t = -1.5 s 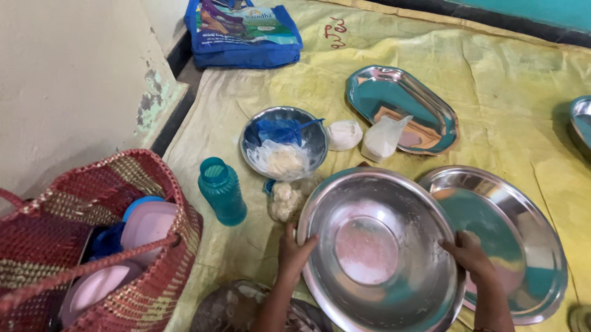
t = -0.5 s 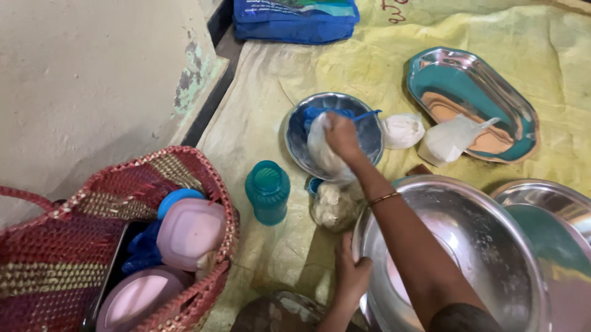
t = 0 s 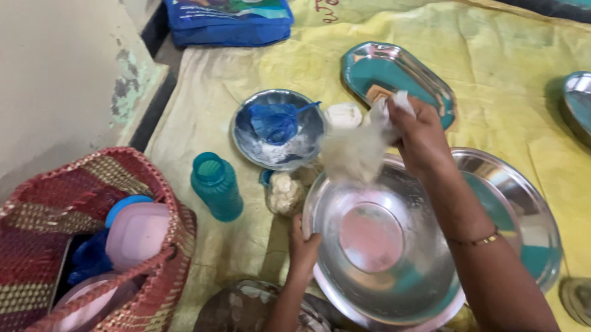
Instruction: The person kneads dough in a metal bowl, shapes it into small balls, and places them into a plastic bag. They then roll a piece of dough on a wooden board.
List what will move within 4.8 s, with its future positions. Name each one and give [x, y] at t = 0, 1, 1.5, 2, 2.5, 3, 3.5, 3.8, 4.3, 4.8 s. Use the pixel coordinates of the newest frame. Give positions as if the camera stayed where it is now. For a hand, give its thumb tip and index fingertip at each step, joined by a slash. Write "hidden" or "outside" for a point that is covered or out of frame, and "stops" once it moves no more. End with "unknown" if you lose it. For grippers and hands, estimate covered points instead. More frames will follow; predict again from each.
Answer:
large steel mixing bowl: [386, 244] [386, 245] [383, 246] [380, 237] [382, 235] [391, 218] [393, 221] [385, 227] [383, 237] [381, 234]
open white bag of dough: [356, 152] [364, 217] [357, 208] [346, 202] [360, 201] stops
knotted blue plastic bag: [274, 122] [274, 122] [274, 122] [274, 122] [274, 122] [278, 121] [282, 134] [301, 114] [402, 217] [397, 215]
right hand: [388, 107]/[379, 111] [377, 225]/[373, 221] [370, 219]/[376, 214] [345, 195]/[346, 194] [370, 174]/[374, 154] [299, 117]/[296, 109] [287, 119]/[288, 118] [325, 114]/[326, 110] [418, 206]/[425, 204] [418, 223]/[414, 209]

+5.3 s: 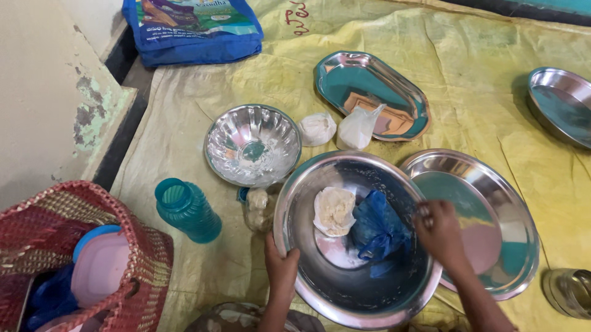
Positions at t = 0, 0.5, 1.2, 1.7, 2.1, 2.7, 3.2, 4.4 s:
large steel mixing bowl: [357, 240] [353, 229] [352, 228] [356, 220] [355, 216] [355, 222] [351, 219] [360, 238]
tall white flour bag: [357, 127] [357, 127] [305, 112] [334, 115] stops
round white flour bag: [317, 129] [317, 129] [317, 129] [317, 129] [320, 129] [282, 148] [344, 141] [344, 141]
left hand: [296, 248]/[282, 228] [297, 246]/[278, 232] [303, 246]/[286, 230] [305, 245]/[285, 232] [304, 244]/[285, 229] [305, 244]/[288, 229] [304, 244]/[288, 228] [297, 236]/[287, 227]
right hand: [416, 215]/[420, 204] [353, 126]/[381, 93] [322, 80]/[321, 83] [300, 99]/[300, 93] [332, 124]/[337, 117] [289, 127]/[287, 125] [302, 127]/[301, 112] [422, 270]/[414, 267]

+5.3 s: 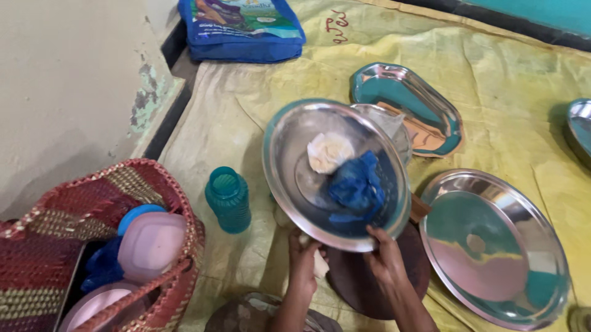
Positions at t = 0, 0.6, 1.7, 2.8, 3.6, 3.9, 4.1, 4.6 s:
large steel mixing bowl: [336, 173] [270, 118] stops
light blue bottle cap: [275, 193] [275, 193] [269, 190] [216, 170] [220, 174] [215, 171] [218, 173] [223, 180]
log-shaped piece of dough: [319, 263] [322, 257] [274, 239] [220, 215] [221, 216] [222, 215] [225, 216] [219, 233]
left hand: [319, 240]/[306, 227] [331, 244]/[323, 235] [287, 224]/[276, 224] [247, 198]/[200, 191] [248, 201]/[202, 192] [246, 199]/[204, 190] [248, 204]/[207, 191] [240, 221]/[199, 216]
right hand: [368, 225]/[369, 226] [302, 149]/[304, 148] [273, 194]/[271, 188] [229, 184]/[199, 169] [221, 172]/[226, 155] [216, 194]/[200, 172] [202, 183]/[205, 151] outside

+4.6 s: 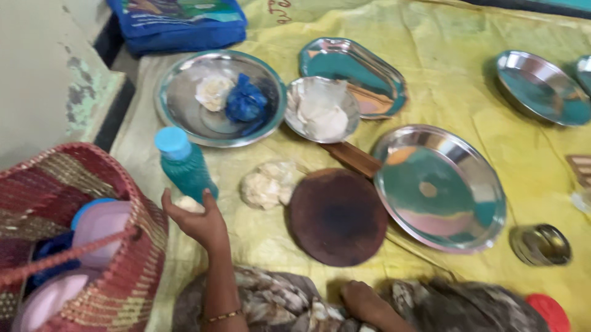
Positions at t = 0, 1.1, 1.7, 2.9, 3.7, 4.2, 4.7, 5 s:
wide round steel plate: [438, 188] [438, 188] [441, 197] [451, 184] stops
log-shaped piece of dough: [188, 205] [281, 241] [288, 239] [320, 238] [336, 232] [338, 219] [340, 206] [328, 233]
left hand: [208, 192]/[166, 190] [296, 237]/[274, 223] [302, 237]/[292, 226] [305, 218]/[309, 216] [323, 233]/[315, 221] [350, 216]/[338, 195] [350, 212]/[337, 184] [349, 273]/[335, 235]
right hand: [344, 302]/[344, 298] [332, 301]/[327, 296] [401, 223]/[403, 216] [336, 229]/[328, 222] [345, 236]/[346, 222] [340, 213]/[350, 198] [341, 186]/[354, 164] [340, 258]/[339, 227]

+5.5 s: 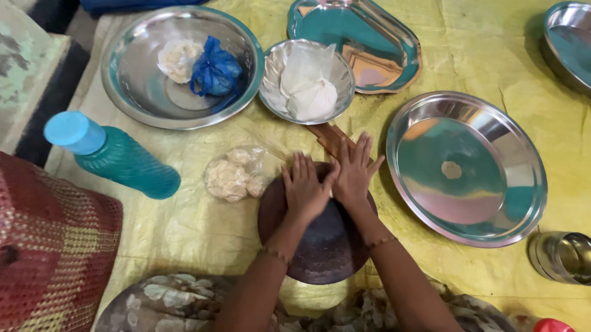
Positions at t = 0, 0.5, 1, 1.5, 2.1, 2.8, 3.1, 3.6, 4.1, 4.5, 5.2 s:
log-shaped piece of dough: [331, 192] [317, 214] [320, 221] [322, 191] [318, 230] [320, 199] [311, 232] [317, 221] [323, 211] [316, 237] [310, 270]
left hand: [333, 174]/[306, 156] [320, 232]/[310, 199] [331, 250]/[304, 219] [322, 171]/[307, 144] [317, 256]/[304, 223] [268, 212]/[263, 199] [289, 230]/[280, 207] [325, 214]/[312, 186] [324, 195]/[318, 170] [308, 274]/[308, 237] [311, 282]/[312, 290]
right hand: [335, 161]/[346, 138] [314, 220]/[322, 187] [321, 231]/[337, 205] [325, 163]/[340, 137] [334, 246]/[346, 212] [304, 175]/[322, 149] [285, 259]/[305, 223] [320, 203]/[340, 186] [323, 186]/[342, 161] [322, 258]/[326, 227] [325, 285]/[309, 265]

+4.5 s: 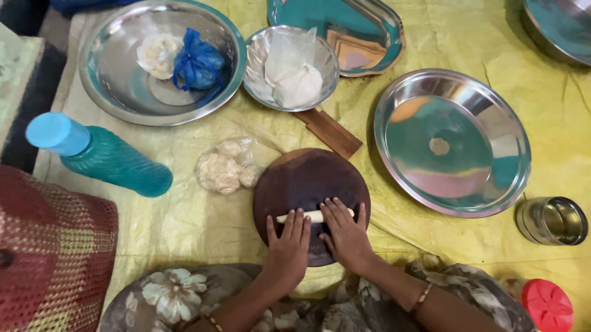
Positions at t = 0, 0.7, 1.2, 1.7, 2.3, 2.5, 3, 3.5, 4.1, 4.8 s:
log-shaped piece of dough: [315, 216] [311, 247] [320, 248] [347, 227] [288, 215] [297, 212] [318, 219] [313, 220] stops
small lump of dough: hidden hidden hidden [276, 200] [290, 195] [295, 194] [307, 190] [286, 164] hidden hidden
clear bag of dough balls: [228, 166] [228, 166] [228, 166] [228, 166] [228, 166] [228, 166] [220, 161] [218, 164] [218, 183] [207, 182]
left hand: [310, 250]/[306, 215] [313, 257]/[315, 264] [314, 252]/[309, 249] [283, 199]/[274, 178] [269, 191]/[285, 188] [271, 186]/[292, 191] [258, 152]/[252, 153] [243, 157]/[238, 157] [205, 166]/[203, 167] [172, 166]/[170, 167]
right hand: [322, 234]/[323, 204] [326, 257]/[309, 239] [323, 251]/[323, 252] [336, 215]/[331, 225] [289, 231]/[279, 198] [296, 231]/[285, 198] [301, 199]/[303, 185] [284, 172]/[289, 154] [223, 179]/[228, 167] [227, 214]/[228, 201]

